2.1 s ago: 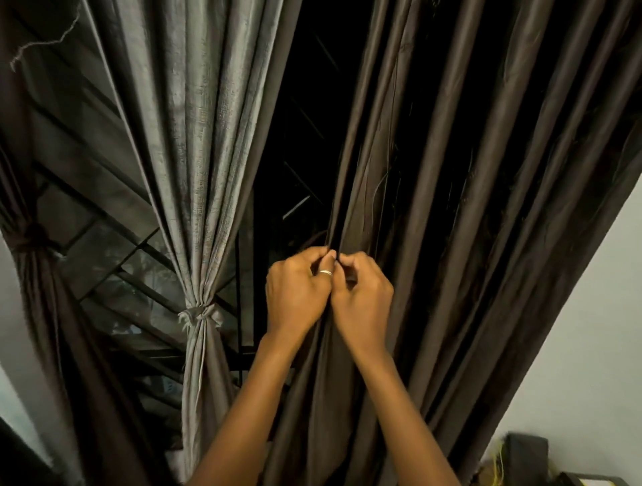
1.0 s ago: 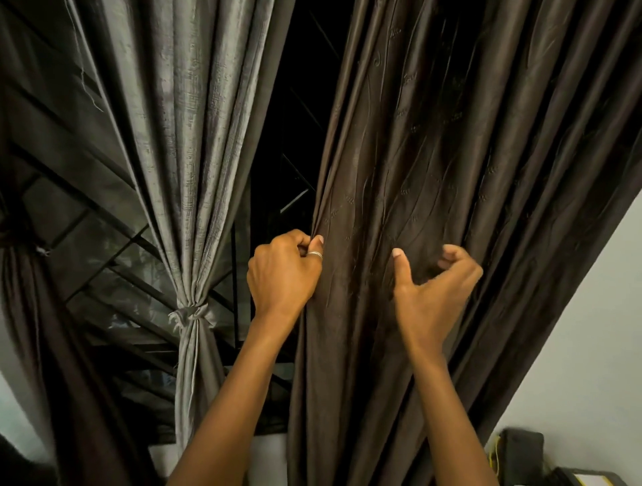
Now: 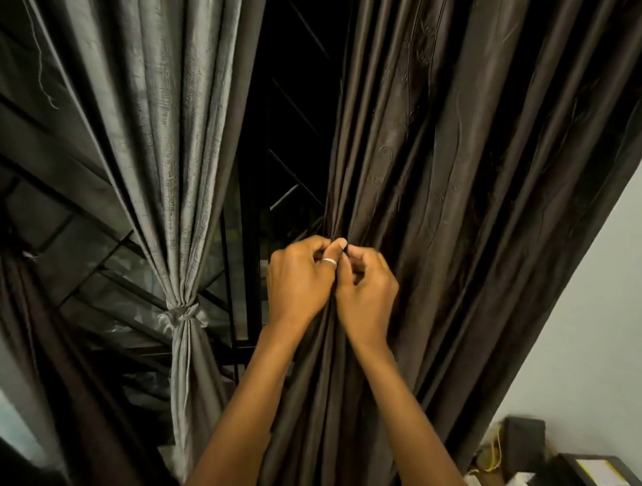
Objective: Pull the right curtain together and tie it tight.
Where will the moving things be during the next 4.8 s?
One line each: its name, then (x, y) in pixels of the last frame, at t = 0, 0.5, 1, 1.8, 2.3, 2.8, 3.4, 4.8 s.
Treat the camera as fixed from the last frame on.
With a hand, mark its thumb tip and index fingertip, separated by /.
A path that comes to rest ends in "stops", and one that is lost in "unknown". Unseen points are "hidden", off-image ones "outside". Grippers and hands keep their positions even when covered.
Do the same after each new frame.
dark brown curtain panel: (381, 225) (385, 227) (392, 240) (369, 231) (374, 226) (369, 231) (348, 231) (366, 229)
left hand: (339, 236)/(336, 256) (363, 232)/(339, 256) (326, 230)/(322, 256) (344, 236)/(342, 260) (372, 240)/(344, 264) (348, 241)/(336, 255) (331, 240)/(344, 234) (350, 259)/(318, 237)
right hand: (344, 253)/(344, 249) (346, 261)/(340, 274) (429, 256)/(468, 246) (379, 263)/(384, 248) (344, 272)/(340, 276) (378, 251)/(378, 233) (365, 225)/(356, 227) (357, 241)/(355, 237)

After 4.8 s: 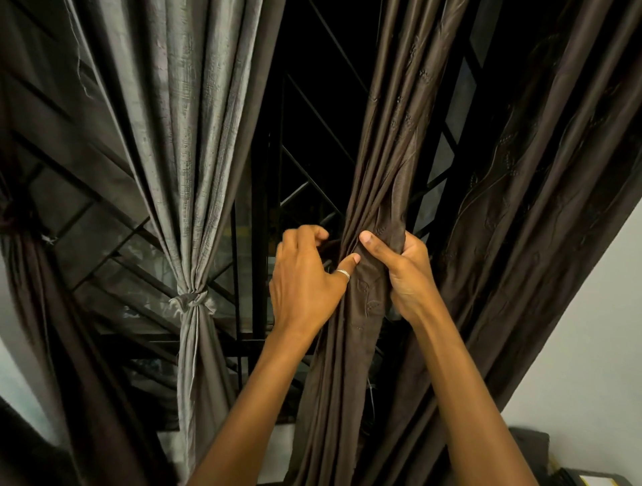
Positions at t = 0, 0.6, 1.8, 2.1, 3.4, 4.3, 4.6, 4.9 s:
dark brown curtain panel: (374, 225) (375, 223) (365, 224) (370, 223) (360, 219) (368, 221) (365, 228) (370, 229)
left hand: (356, 254)/(325, 231) (355, 249)/(347, 232) (345, 244)/(348, 225) (349, 256)/(356, 227) (355, 231)/(353, 225) (370, 245)/(337, 213) (344, 228)/(325, 211) (344, 238)/(338, 212)
right hand: (364, 237)/(363, 233) (365, 235)/(364, 228) (364, 238)/(360, 228) (345, 247)/(347, 227) (342, 255)/(334, 225) (361, 242)/(382, 223) (358, 252)/(383, 225) (397, 253)/(390, 240)

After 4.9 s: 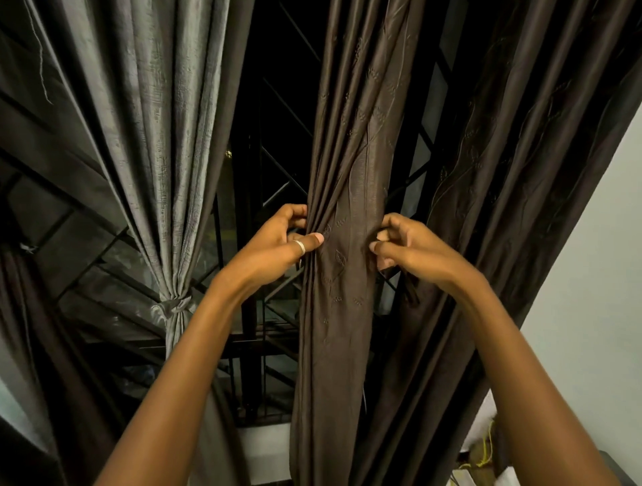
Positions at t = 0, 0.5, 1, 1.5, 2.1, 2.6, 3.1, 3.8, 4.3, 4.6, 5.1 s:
dark brown curtain panel: (346, 225) (342, 225) (342, 217) (338, 219) (332, 217) (337, 215) (338, 216) (332, 211) (334, 213) (331, 215) (337, 214)
brown fabric curtain tie: hidden hidden (347, 240) (352, 249) (334, 244) (339, 245) (338, 248) (336, 238) (335, 239) (332, 243) (338, 252)
left hand: (320, 235)/(315, 211) (322, 225)/(315, 218) (335, 231)/(344, 238) (339, 248)/(338, 239) (330, 232)/(332, 237) (331, 227)/(330, 232) (337, 226)/(334, 232) (332, 231)/(331, 243) (329, 234)/(328, 239) (324, 229)/(323, 235) (336, 238)/(331, 245)
right hand: (373, 248)/(366, 235) (351, 233)/(370, 224) (351, 240)/(354, 238) (355, 243)/(353, 237) (333, 248)/(337, 225) (338, 259)/(352, 233) (334, 273)/(331, 254) (343, 228)/(339, 227) (338, 223)/(351, 223) (333, 245)/(327, 231) (329, 264)/(342, 255)

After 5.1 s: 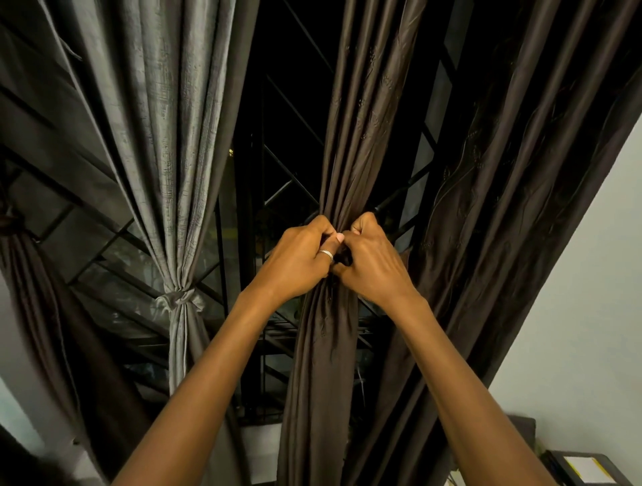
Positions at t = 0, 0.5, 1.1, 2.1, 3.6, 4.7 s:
dark brown curtain panel: (340, 212) (336, 217) (335, 225) (345, 226) (349, 232) (349, 232)
brown fabric curtain tie: (341, 251) (340, 245) (338, 251) (344, 248) (348, 224) (348, 224)
left hand: (339, 236)/(334, 242) (333, 235)/(329, 225) (326, 254)/(324, 237) (333, 254)/(325, 242) (376, 294)/(370, 284) (420, 263)/(408, 258)
right hand: (332, 262)/(346, 253) (346, 256)/(349, 240) (351, 258)/(351, 255) (366, 259)/(372, 250) (412, 309)/(411, 302) (420, 265)/(422, 265)

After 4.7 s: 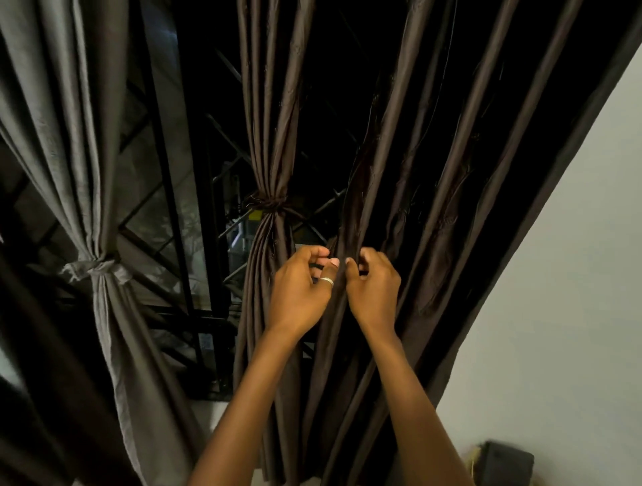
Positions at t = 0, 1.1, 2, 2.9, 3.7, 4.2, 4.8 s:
dark brown curtain panel: (421, 235) (407, 241) (382, 227) (429, 237) (423, 237) (444, 243) (440, 240)
left hand: (335, 257)/(327, 250) (333, 233)/(331, 238) (296, 226)/(294, 218) (362, 239)/(359, 266) (356, 235)/(354, 262) (393, 250)/(388, 247) (388, 238)/(386, 243)
right hand: (350, 261)/(353, 261) (401, 250)/(428, 237) (425, 260)/(427, 264) (409, 266)/(418, 254) (469, 271)/(467, 270) (397, 269)/(396, 262) (437, 260)/(437, 250)

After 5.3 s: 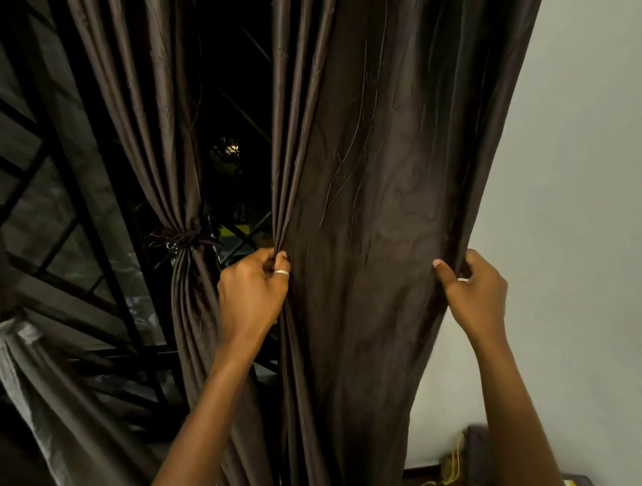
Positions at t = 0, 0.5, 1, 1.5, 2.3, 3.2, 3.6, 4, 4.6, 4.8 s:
dark brown curtain panel: (366, 251) (354, 253) (335, 248) (341, 254) (335, 246) (336, 257) (339, 253) (348, 244) (346, 249) (346, 256)
left hand: (282, 250)/(279, 260) (295, 264)/(296, 260) (326, 274)/(312, 282) (317, 270)/(318, 269) (323, 274)/(329, 263) (293, 286)/(309, 282) (291, 273)/(301, 283) (324, 272)/(327, 262) (325, 275)/(327, 247) (316, 266)/(314, 249)
right hand: (437, 259)/(446, 267) (380, 287)/(380, 293) (300, 290)/(301, 292) (342, 295)/(354, 266) (310, 271)/(317, 255) (352, 264)/(361, 232) (341, 276)/(339, 251) (346, 263)/(354, 264) (323, 300)/(325, 271) (324, 287)/(323, 270)

